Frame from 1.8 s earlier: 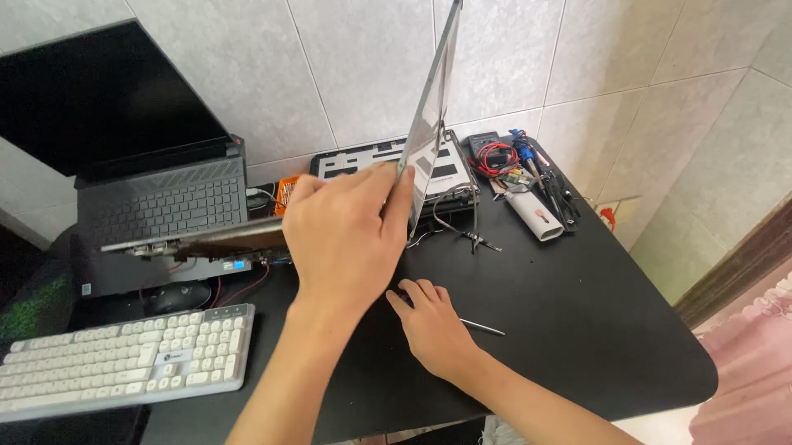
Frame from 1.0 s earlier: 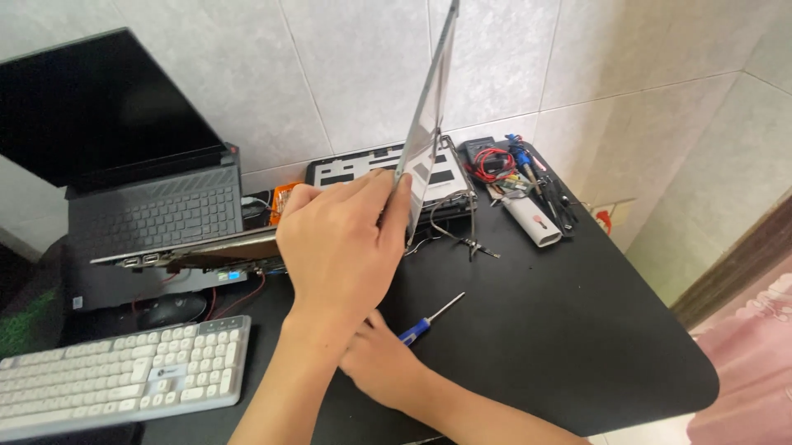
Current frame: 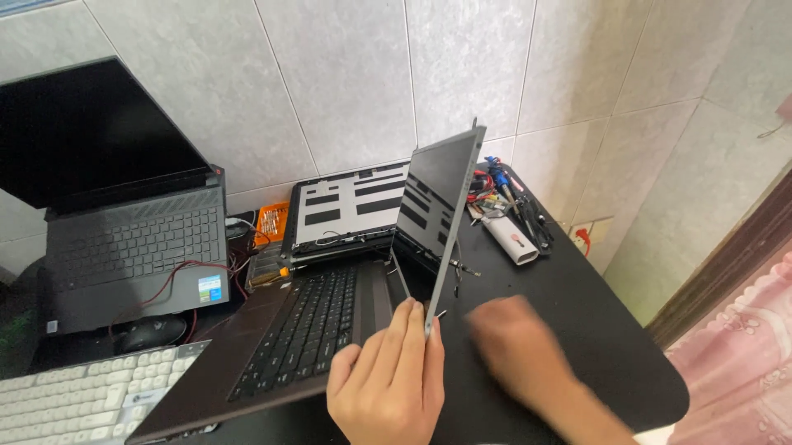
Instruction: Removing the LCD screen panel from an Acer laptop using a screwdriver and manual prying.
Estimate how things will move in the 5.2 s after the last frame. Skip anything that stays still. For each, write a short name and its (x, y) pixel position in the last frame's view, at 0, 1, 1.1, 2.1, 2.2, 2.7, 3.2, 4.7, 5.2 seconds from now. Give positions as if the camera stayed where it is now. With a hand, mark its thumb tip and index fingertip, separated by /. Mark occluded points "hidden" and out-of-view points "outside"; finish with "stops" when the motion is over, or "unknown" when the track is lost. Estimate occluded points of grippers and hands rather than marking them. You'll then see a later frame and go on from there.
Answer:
brown Acer laptop with bare LCD panel: (353, 303) (376, 314) (378, 314) (387, 310) (387, 311) (388, 310) (388, 315) (384, 321) (385, 325)
blue-handled screwdriver: (439, 315) (572, 298) (542, 294) (672, 282) (733, 269) (717, 315) (702, 320) (661, 313) (663, 324)
left hand: (430, 316)/(420, 309) (443, 353)/(437, 332) (444, 352)/(437, 331) (479, 286)/(471, 233) (479, 280)/(471, 229) (488, 271)/(473, 216) (490, 271)/(474, 214) (492, 271)/(476, 214) (503, 256)/(495, 205)
right hand: (487, 333)/(471, 322) (510, 285)/(506, 304) (476, 278)/(488, 302) (684, 264)/(630, 242) (733, 267)/(691, 237) (775, 304)/(742, 297) (716, 302)/(709, 301) (648, 375)/(679, 283) (598, 379)/(649, 309)

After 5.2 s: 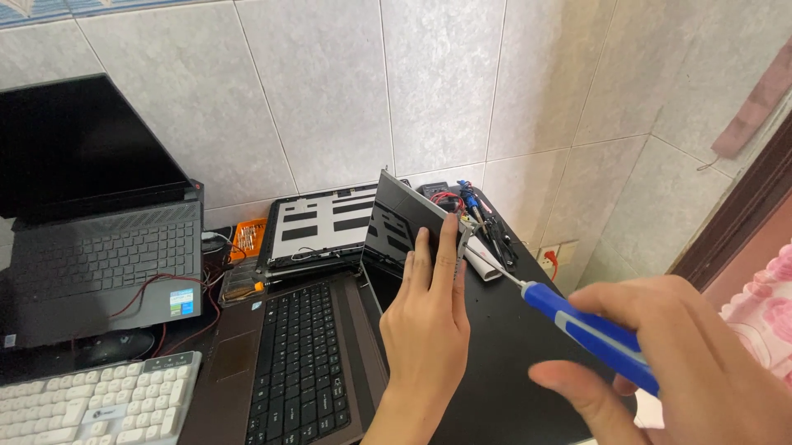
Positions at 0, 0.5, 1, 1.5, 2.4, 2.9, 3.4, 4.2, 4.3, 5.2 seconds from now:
blue-handled screwdriver: (567, 313) (563, 310) (565, 309) (559, 306) (559, 311) (561, 303) (560, 304) (553, 313) (551, 313) (560, 309)
left hand: (459, 266)/(450, 220) (460, 254)/(439, 213) (460, 245)/(464, 214) (459, 233)/(467, 226) (457, 233)/(465, 227) (453, 237)/(464, 226) stops
right hand: (527, 367)/(571, 308) (554, 342)/(577, 273) (564, 320)/(583, 284) (556, 321)/(571, 287) (572, 312)/(582, 285) (580, 301)/(588, 274) (526, 332)/(590, 258) (576, 336)/(562, 304) (548, 326)/(557, 309) (578, 318)/(584, 279)

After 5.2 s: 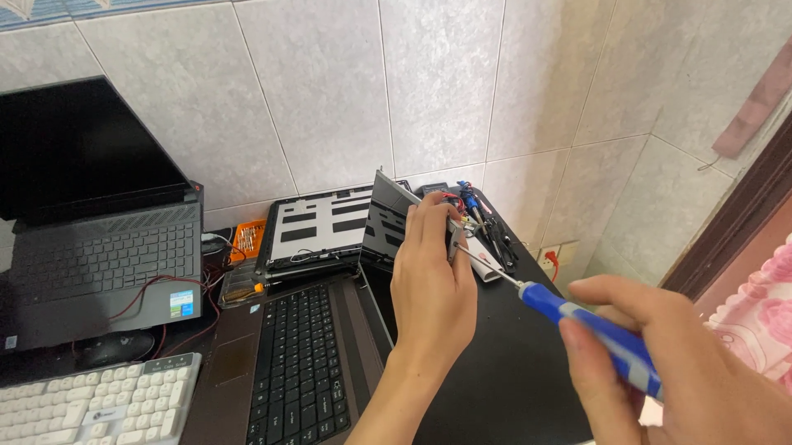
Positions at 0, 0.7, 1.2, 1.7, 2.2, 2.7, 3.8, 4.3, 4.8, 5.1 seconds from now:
blue-handled screwdriver: (561, 313) (560, 319) (569, 320) (565, 323) (567, 324) (550, 318) (487, 361) stops
left hand: (455, 238)/(462, 223) (454, 238)/(462, 225) (454, 238)/(461, 225) (455, 242)/(461, 224) (455, 246)/(461, 226) (455, 248)/(464, 235) (489, 308)/(480, 288) (508, 336)/(486, 313) (515, 346)/(490, 324) (518, 350)/(495, 322)
right hand: (579, 322)/(585, 283) (570, 334)/(568, 301) (573, 341)/(585, 302) (587, 326)/(569, 303) (570, 343)/(564, 316) (556, 329)/(550, 310) (474, 358)/(472, 328) (512, 365)/(485, 377) (503, 339)/(464, 324) (495, 341)/(459, 323)

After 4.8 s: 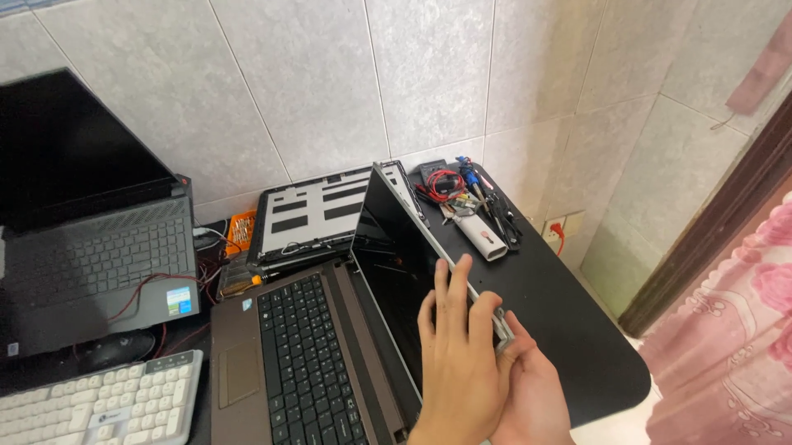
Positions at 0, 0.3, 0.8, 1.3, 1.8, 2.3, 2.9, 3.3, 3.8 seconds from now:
left hand: (525, 329)/(497, 307) (528, 334)/(502, 305) (525, 339)/(497, 302) (475, 359)/(498, 315) (475, 362)/(493, 310) (489, 341)/(493, 309) (476, 370)/(442, 313) (450, 396)/(426, 332) (445, 401)/(414, 338)
right hand: (511, 321)/(470, 307) (503, 323)/(464, 306) (487, 328)/(449, 314) (485, 328)/(448, 319) (511, 251)/(490, 272) (516, 240)/(488, 259) (492, 275)/(487, 270) (467, 296)/(479, 276) (501, 288)/(494, 273)

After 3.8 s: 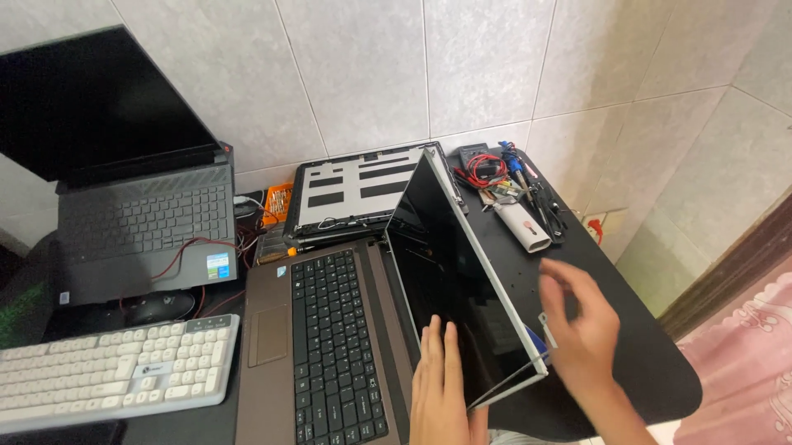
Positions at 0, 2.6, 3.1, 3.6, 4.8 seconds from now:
brown Acer laptop with bare LCD panel: (391, 315) (418, 288) (387, 252) (388, 274) (376, 288)
right hand: (548, 281)/(540, 266) (522, 172)/(515, 160) (448, 110)/(437, 117) (448, 133)/(459, 149) (551, 288)/(552, 260)

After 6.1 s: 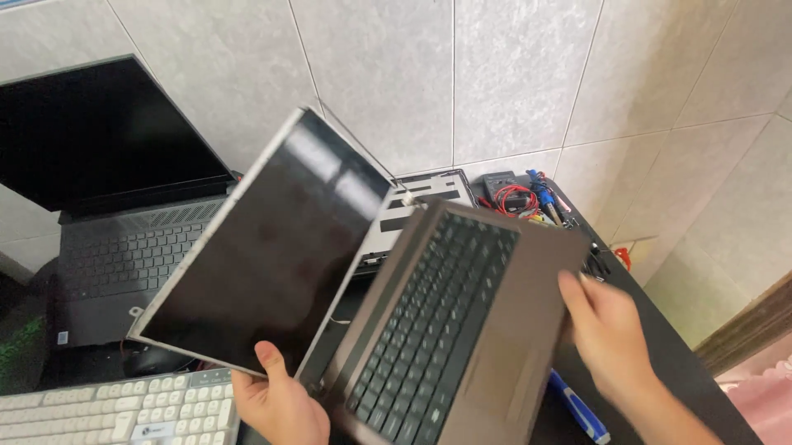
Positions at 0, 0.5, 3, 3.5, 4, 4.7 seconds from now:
brown Acer laptop with bare LCD panel: (377, 290) (369, 245) (379, 233) (395, 239) (403, 234) (410, 231)
blue-handled screwdriver: (570, 399) (570, 399) (570, 373) (484, 358) (470, 359) (449, 359)
left hand: (260, 343)/(260, 338) (294, 291)/(278, 288) (345, 248)/(298, 218) (380, 286)/(361, 252) (373, 250)/(341, 211) (371, 249)/(373, 252)
right hand: (563, 278)/(572, 318) (489, 175)/(507, 194) (627, 367)/(616, 354) (504, 375)/(511, 364) unknown

